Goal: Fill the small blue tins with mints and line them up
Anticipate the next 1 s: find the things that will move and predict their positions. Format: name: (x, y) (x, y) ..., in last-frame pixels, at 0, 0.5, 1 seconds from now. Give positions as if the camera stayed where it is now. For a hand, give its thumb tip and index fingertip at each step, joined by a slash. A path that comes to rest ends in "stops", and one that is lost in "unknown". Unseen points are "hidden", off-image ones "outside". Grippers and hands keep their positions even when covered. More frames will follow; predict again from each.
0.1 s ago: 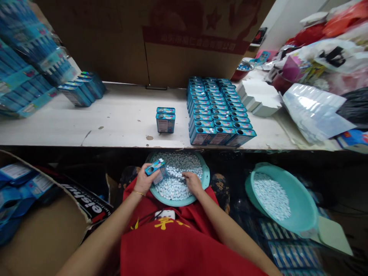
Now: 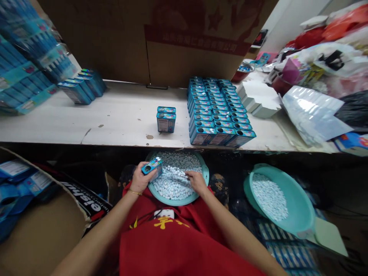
metal scoop: (178, 174) (172, 173) (188, 168)
small blue tin: (152, 167) (164, 172) (156, 173)
left hand: (157, 171)/(152, 165) (165, 178)/(163, 167) (160, 177)/(156, 168)
right hand: (189, 176)/(183, 173) (184, 173)/(181, 176) (203, 171)/(195, 167)

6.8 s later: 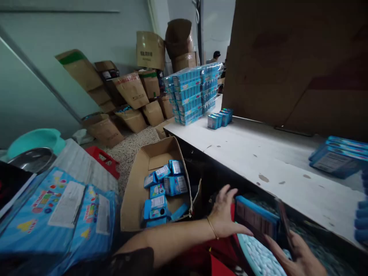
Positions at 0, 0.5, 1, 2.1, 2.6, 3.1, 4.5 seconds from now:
metal scoop: (285, 226) hidden hidden (294, 232) (293, 251) (313, 247) (299, 246)
small blue tin: (256, 219) (250, 220) (238, 208) (269, 223) (274, 230) (264, 216) (262, 212)
left hand: (260, 244)/(245, 199) (251, 219)/(246, 211) (242, 207)/(238, 200) (272, 231)/(274, 220) (276, 226)/(269, 217) (266, 221)/(263, 209) (263, 220)/(260, 207)

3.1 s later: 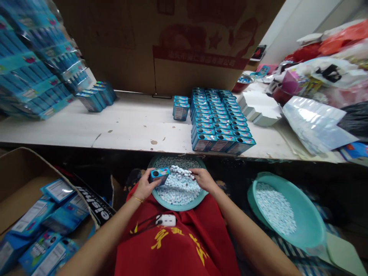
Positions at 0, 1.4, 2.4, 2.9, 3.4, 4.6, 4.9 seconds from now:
metal scoop: (183, 172) (180, 175) (192, 181) (179, 174) (168, 171) (176, 176) (170, 175)
right hand: (192, 175)/(186, 174) (191, 179)/(184, 176) (202, 180)/(197, 181) (188, 178)/(183, 177) (177, 173)/(175, 176) (192, 179)/(186, 181) (183, 176)/(179, 177)

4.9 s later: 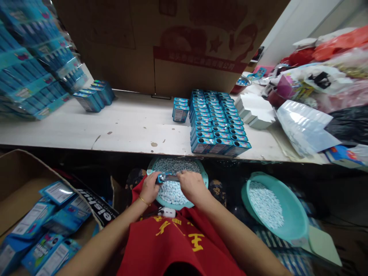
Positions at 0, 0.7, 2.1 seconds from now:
metal scoop: (171, 178) (191, 178) (181, 193)
small blue tin: (162, 179) (157, 166) (180, 119)
left hand: (158, 183)/(162, 174) (155, 172)/(153, 161) (53, 227)/(36, 219)
right hand: (184, 179)/(180, 179) (201, 183)/(197, 180) (188, 199)/(187, 197)

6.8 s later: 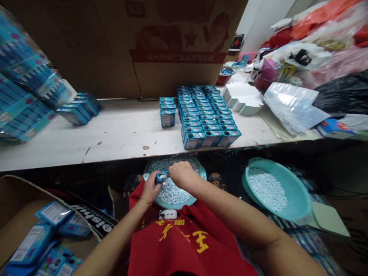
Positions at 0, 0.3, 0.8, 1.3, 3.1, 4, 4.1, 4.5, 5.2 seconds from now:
metal scoop: (167, 174) (190, 174) (173, 176) (171, 176) (165, 178) (180, 188) (178, 188) (177, 191) (175, 192)
small blue tin: (162, 177) (158, 179) (154, 180) (163, 179) (161, 180) (167, 124) stops
small blue tin: hidden hidden hidden hidden hidden hidden hidden (76, 229) (56, 241)
left hand: (163, 182)/(162, 173) (160, 179)/(156, 173) (154, 181)/(151, 175) (163, 183)/(163, 174) (160, 186)/(161, 176) (153, 132)/(147, 125) (128, 142)/(120, 135) (70, 238)/(56, 238) (36, 242)/(22, 238)
right hand: (172, 174)/(172, 174) (200, 173)/(196, 175) (183, 178)/(179, 176) (182, 175)/(179, 177) (179, 178)/(177, 178) (192, 188)/(186, 189) (189, 189)/(183, 190) (185, 194)/(183, 192) (183, 194)/(181, 193)

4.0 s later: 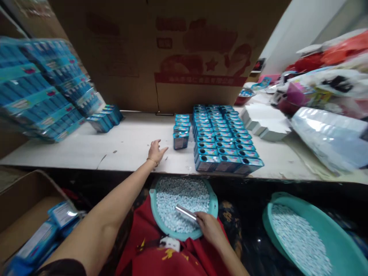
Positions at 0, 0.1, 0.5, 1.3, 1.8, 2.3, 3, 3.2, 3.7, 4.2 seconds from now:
metal scoop: (187, 213) (185, 213) (183, 215) (181, 216) (170, 208) (179, 206) (189, 205) (196, 202) (175, 195) (187, 196)
small blue tin: hidden hidden (79, 235) (58, 248) (149, 224) (169, 241) (175, 197) (172, 196) (155, 203) (171, 198)
left hand: (166, 147)/(161, 139) (141, 154)/(135, 146) (71, 244)/(60, 240) (43, 245)/(33, 237) (138, 218)/(138, 208) (163, 254)/(167, 220) (180, 209)/(172, 186) (175, 208)/(168, 184) (156, 205)/(157, 189) (170, 210)/(173, 186)
right hand: (201, 217)/(194, 216) (197, 217)/(191, 216) (192, 221)/(189, 217) (190, 221)/(188, 218) (172, 221)/(172, 214) unknown

